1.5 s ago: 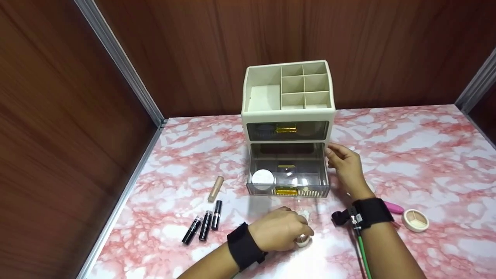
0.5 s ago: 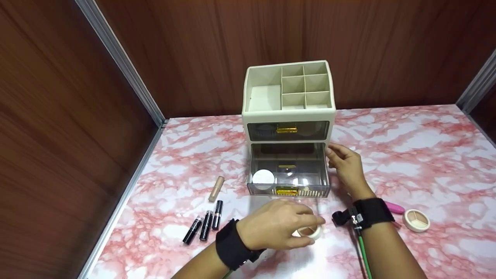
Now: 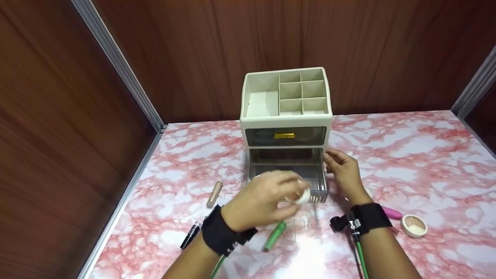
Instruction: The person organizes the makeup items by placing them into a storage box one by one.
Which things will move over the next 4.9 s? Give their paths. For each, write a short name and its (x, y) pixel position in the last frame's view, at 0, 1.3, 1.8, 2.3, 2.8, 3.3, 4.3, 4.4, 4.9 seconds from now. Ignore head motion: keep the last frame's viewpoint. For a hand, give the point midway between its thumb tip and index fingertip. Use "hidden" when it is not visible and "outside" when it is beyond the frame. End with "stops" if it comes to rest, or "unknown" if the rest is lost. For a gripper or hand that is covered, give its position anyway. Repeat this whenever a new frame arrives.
round cream makeup compact: (298, 194) (288, 179) (287, 180) (287, 181) (287, 184) stops
left hand: (310, 193) (297, 176) (298, 180) (299, 182) (299, 185) (298, 184) (268, 149) (258, 143) (239, 131)

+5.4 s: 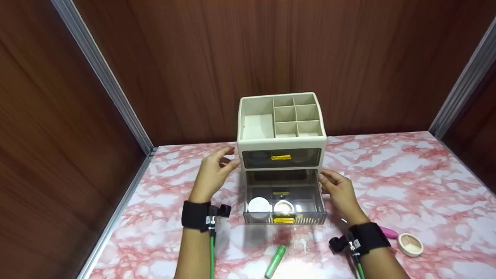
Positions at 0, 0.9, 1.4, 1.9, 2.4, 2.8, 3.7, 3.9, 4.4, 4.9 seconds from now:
round cream compact with beige shades: (410, 245) (410, 245) (410, 245) (410, 245) (407, 244) (411, 236) (341, 193) (323, 190) (303, 193) (304, 200)
right hand: (323, 171) (334, 164) (372, 185) (403, 225) (404, 236) (406, 232) (339, 190) (323, 187) (302, 189) (306, 201)

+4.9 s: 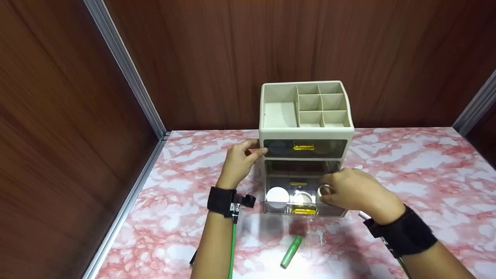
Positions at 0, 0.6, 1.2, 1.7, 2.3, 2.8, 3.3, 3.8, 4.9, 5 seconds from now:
right hand: (328, 193) (327, 195) (330, 194) (331, 193) (331, 194) (329, 195) (330, 196) (328, 193) (360, 174) (363, 177)

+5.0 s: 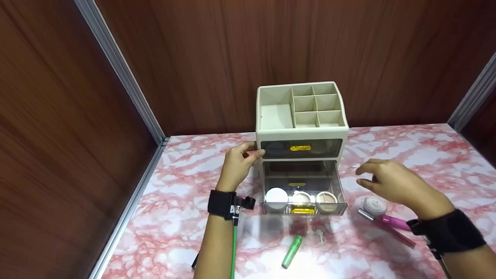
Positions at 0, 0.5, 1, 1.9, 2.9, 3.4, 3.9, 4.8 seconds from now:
small clear round powder jar: (374, 205) (374, 205) (374, 205) (372, 204) (373, 199) (376, 190) (376, 194) (349, 179)
right hand: (360, 175) (368, 183) (373, 192) (370, 197) (372, 191) (375, 184) (372, 187) (345, 172)

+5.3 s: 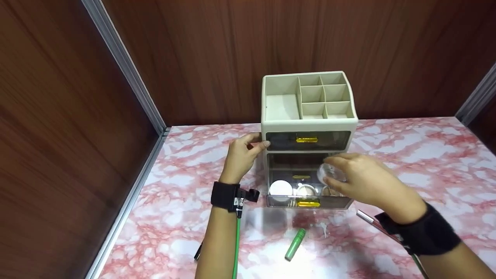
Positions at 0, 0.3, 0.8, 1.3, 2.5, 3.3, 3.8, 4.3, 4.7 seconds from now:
small clear round powder jar: (329, 174) (313, 173) (294, 172) (295, 170) (278, 174) stops
right hand: (327, 167) (312, 167) (297, 170) (297, 168) (284, 169) (284, 171) (288, 172) (291, 168) (310, 169)

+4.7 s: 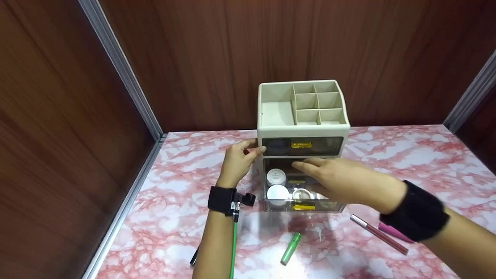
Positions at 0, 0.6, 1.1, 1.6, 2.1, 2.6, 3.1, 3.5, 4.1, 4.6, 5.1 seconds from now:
clear organizer drawer with gold handle: (303, 194) (303, 194) (303, 194) (303, 194) (303, 194) (303, 194) (303, 194) (303, 195) (303, 195) (303, 188) (302, 181)
left hand: (268, 142) (268, 143) (268, 143) (267, 143) (268, 143) (267, 143) (267, 189) (270, 205) (269, 203) (267, 194) (268, 188)
right hand: (305, 173) (334, 174) (358, 173) (370, 174) (356, 193) (349, 198) (347, 199) (345, 209) (348, 207) (347, 199) (345, 191)

